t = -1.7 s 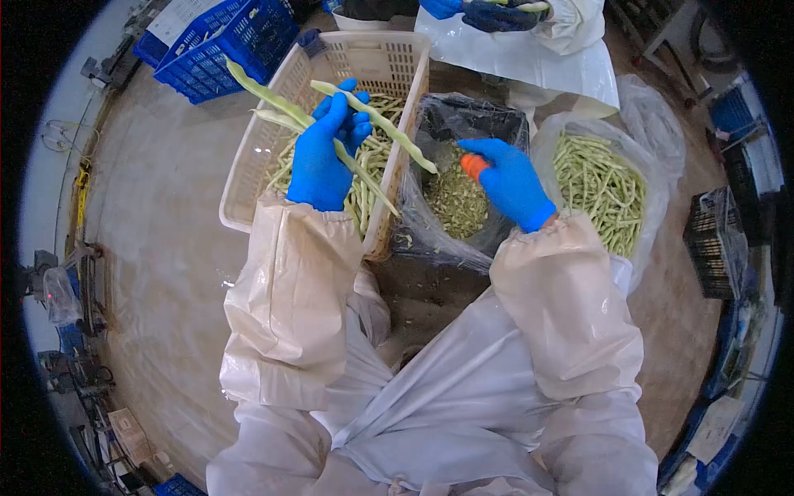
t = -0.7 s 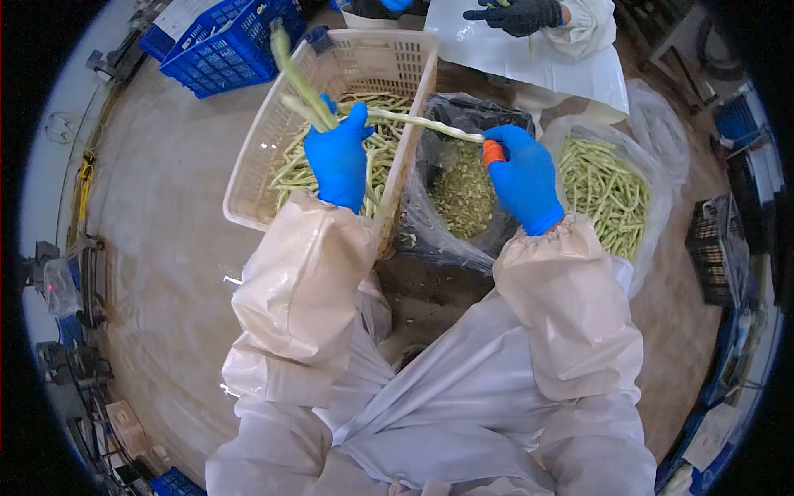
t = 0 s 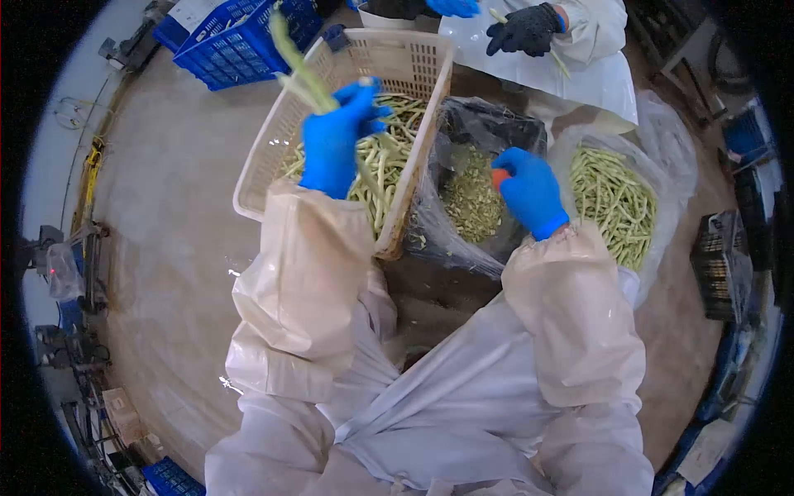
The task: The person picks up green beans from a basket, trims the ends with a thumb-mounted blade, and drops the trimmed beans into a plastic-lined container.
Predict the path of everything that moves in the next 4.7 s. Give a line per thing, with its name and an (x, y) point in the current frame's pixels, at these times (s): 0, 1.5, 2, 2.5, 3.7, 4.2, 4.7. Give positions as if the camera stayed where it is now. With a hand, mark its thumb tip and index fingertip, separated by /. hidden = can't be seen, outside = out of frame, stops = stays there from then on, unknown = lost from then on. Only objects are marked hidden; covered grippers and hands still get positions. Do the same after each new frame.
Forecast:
small bunch of green beans: (325, 105) (446, 150) (390, 119) (453, 160) (463, 145) (440, 145) (390, 127)
left hand: (371, 85)/(375, 84) (459, 142)/(468, 140) (408, 103)/(420, 98) (463, 171)/(461, 152) (457, 153)/(458, 140) (447, 130)/(453, 121) (363, 84)/(376, 73)
right hand: (498, 172)/(498, 160) (496, 166)/(484, 161) (466, 171)/(457, 162) (478, 179)/(480, 173) (495, 158)/(490, 135) (502, 154)/(489, 145) (465, 184)/(455, 185)

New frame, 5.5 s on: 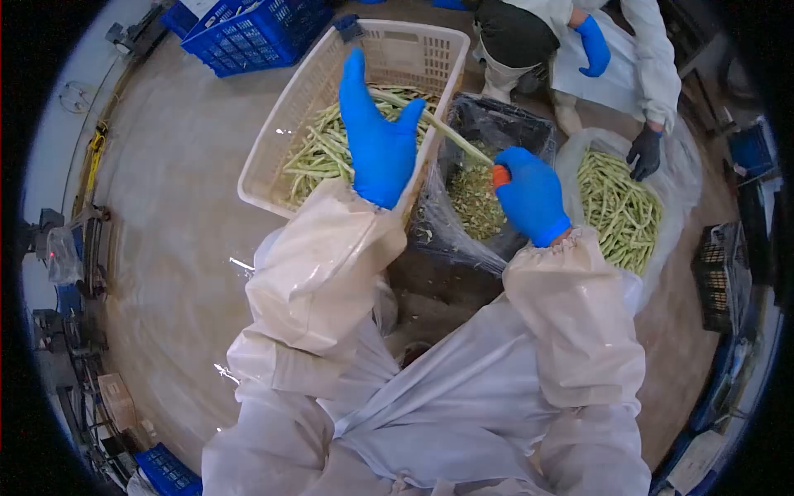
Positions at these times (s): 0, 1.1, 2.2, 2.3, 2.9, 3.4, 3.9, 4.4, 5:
small bunch of green beans: (434, 122) (414, 132) hidden hidden hidden hidden hidden hidden hidden
large bunch of green beans: hidden hidden hidden hidden hidden hidden (674, 234) (722, 235) (506, 186)
left hand: (417, 94)/(375, 58) (370, 70)/(380, 68) (408, 99)/(400, 84) (416, 105)/(410, 89) (424, 119)/(420, 101) (435, 124)/(433, 107) (450, 130)/(449, 114) (510, 142)/(511, 139) (405, 82)/(453, 84)
right hand: (500, 169)/(503, 168) (494, 163)/(488, 160) (610, 245)/(614, 258) (600, 238)/(606, 254) (589, 235)/(601, 249) (605, 249)/(610, 259) (656, 234)/(659, 237) (734, 214)/(727, 208) (498, 171)/(490, 171)

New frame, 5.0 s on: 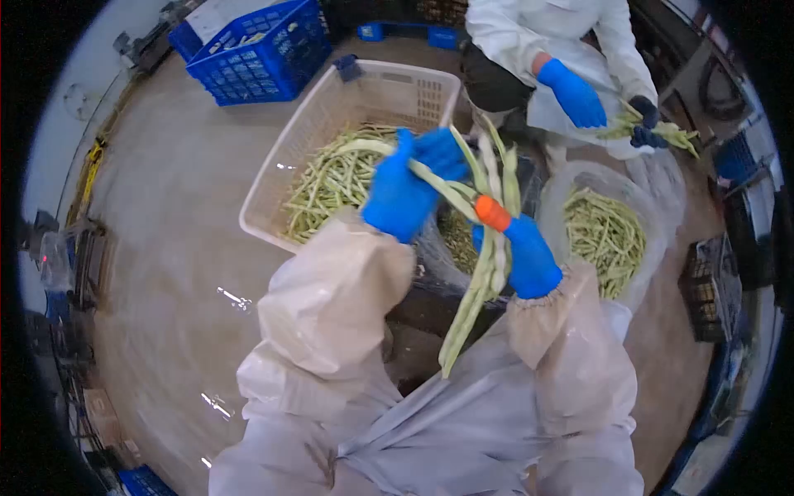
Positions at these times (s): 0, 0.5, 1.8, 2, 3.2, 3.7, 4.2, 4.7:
large bunch of green beans: (491, 223) (489, 217) (464, 208) (461, 206) (413, 177) (409, 162) (466, 188) (391, 160)
left hand: (404, 130)/(446, 132) (476, 189)/(498, 207) (487, 224)/(485, 208) (482, 227)/(476, 205) (430, 160)/(427, 159) (441, 175)/(432, 162) (468, 211)/(460, 183) (409, 149)/(403, 138)
right hand: (484, 211)/(478, 210) (490, 185)/(485, 179) (514, 178)/(506, 162) (525, 176)/(521, 159) (475, 221)/(467, 208) (511, 192)/(513, 184) (486, 216)/(483, 207) (507, 195)/(505, 185)

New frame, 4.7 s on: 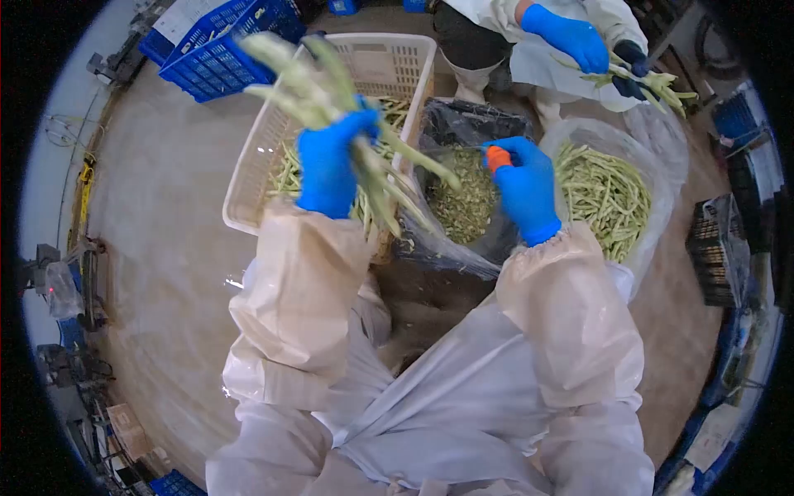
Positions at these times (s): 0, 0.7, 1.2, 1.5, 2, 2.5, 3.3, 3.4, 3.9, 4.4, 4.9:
large bunch of green beans: (351, 134) (395, 149) (400, 155) (393, 156) (393, 158) (388, 162) (409, 169) (404, 172) (312, 133) (404, 179) (396, 173)
left hand: (367, 119)/(362, 108) (423, 171)/(426, 147) (425, 181)/(436, 163) (417, 174)/(434, 159) (416, 169)/(433, 162) (407, 138)/(419, 125) (434, 161)/(441, 153) (427, 158)/(435, 156) (339, 119)/(325, 126) (431, 178)/(452, 171) (425, 158)/(433, 155)
right hand: (489, 158)/(487, 147) (509, 134)/(510, 107) (508, 134)/(506, 105) (504, 135)/(502, 116) (540, 122)/(529, 118) (500, 151)/(497, 134) (455, 190)/(457, 186) (478, 168)/(481, 165) (486, 162)/(497, 152) (495, 136)/(487, 117) (500, 140)/(489, 125)

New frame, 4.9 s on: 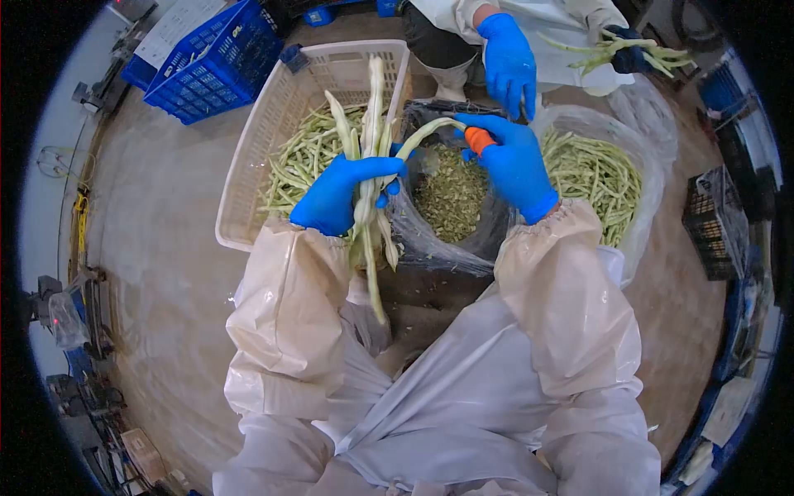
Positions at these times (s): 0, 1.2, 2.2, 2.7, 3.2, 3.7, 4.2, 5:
large bunch of green beans: (370, 180) (381, 165) (336, 164) (386, 199) (385, 189) (395, 176) (341, 163) (335, 159)
left hand: (395, 162)/(406, 158) (405, 152)/(406, 140) (363, 143)/(359, 149) (415, 162)/(427, 175) (420, 178)/(419, 178) (424, 198)/(420, 183) (332, 121)/(343, 113) (302, 115)/(309, 107)
right hand: (472, 136)/(461, 122) (428, 173)/(419, 166) (456, 142)/(456, 121) (438, 161)/(428, 144) (448, 163)/(438, 148) (449, 176)/(444, 170) (467, 155)/(460, 142) (426, 205)/(406, 206)

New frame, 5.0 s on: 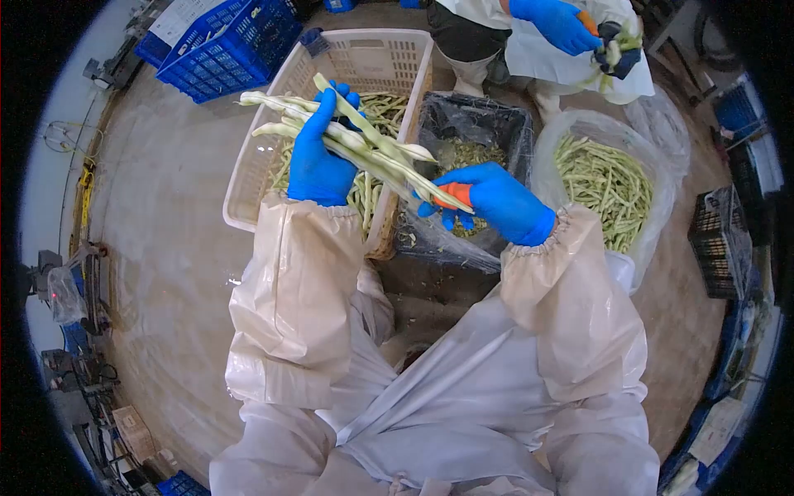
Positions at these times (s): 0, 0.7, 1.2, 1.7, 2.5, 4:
large bunch of green beans: (357, 144) (397, 187) (393, 127) (338, 126) (404, 167) (384, 151)
left hand: (327, 96)/(333, 88) (395, 128)/(408, 138) (431, 144)/(423, 122) (352, 105)/(348, 91) (434, 154)/(450, 152) (422, 164)/(417, 157)
right hand: (448, 198)/(427, 197) (507, 136)/(485, 105) (494, 145)/(480, 103) (485, 148)/(478, 124) (477, 141)/(472, 122) (515, 127)/(512, 108)

